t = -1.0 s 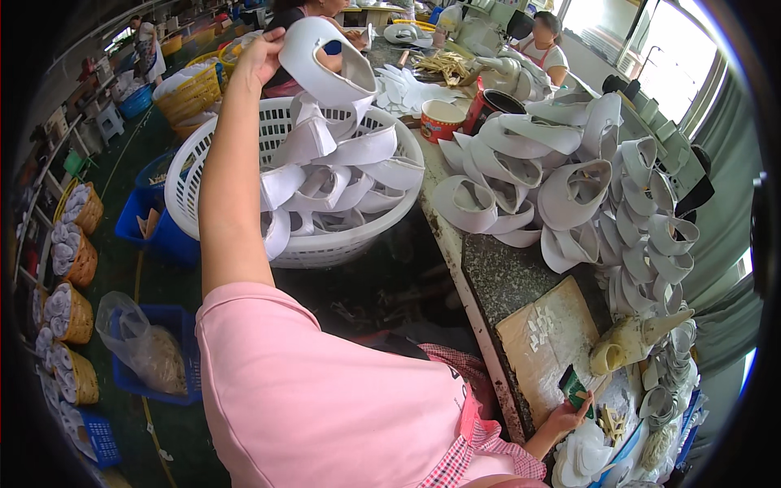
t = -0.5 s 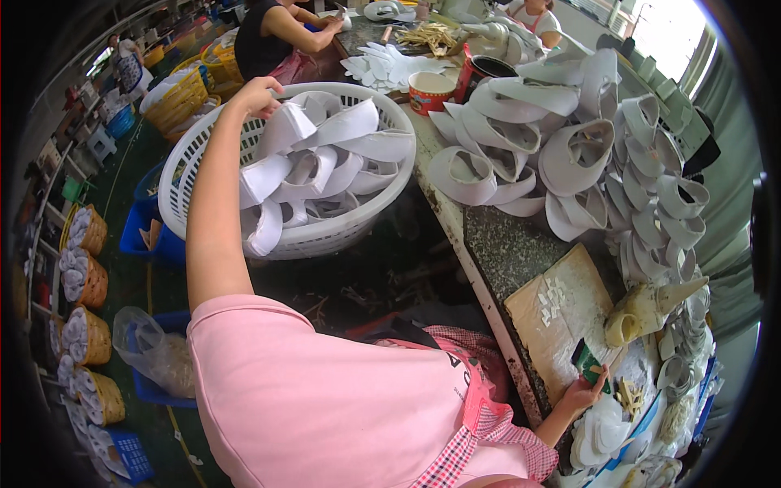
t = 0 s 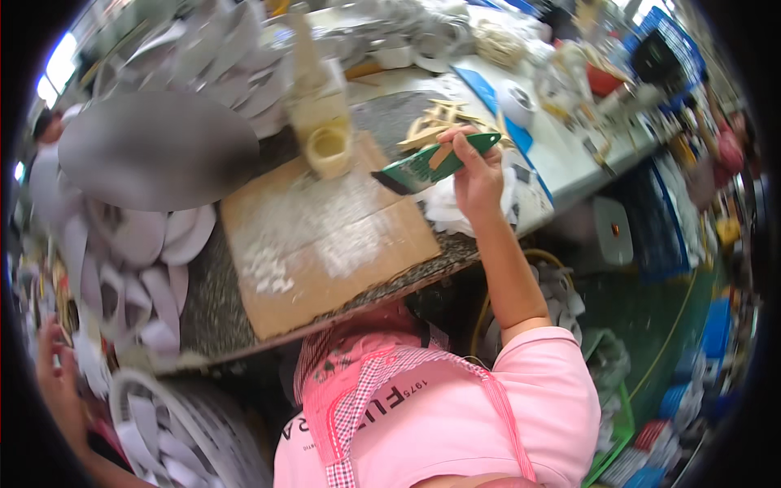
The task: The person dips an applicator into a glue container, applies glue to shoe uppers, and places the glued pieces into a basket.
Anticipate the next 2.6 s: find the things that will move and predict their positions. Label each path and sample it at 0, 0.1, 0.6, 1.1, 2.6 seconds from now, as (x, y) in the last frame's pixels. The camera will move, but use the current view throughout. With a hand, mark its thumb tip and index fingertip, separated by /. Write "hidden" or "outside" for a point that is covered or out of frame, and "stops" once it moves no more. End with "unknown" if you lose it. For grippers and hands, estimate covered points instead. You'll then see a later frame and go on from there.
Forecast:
green glue brush: (430, 165) (480, 150) (538, 87) (356, 225) (265, 208)
white shoe upper: (515, 102) (515, 102) (510, 64) (263, 146) (221, 255)
right hand: (432, 137)/(426, 134) (498, 117)/(488, 118) (535, 68)/(535, 72) (348, 233)/(352, 233) (272, 205)/(263, 205)

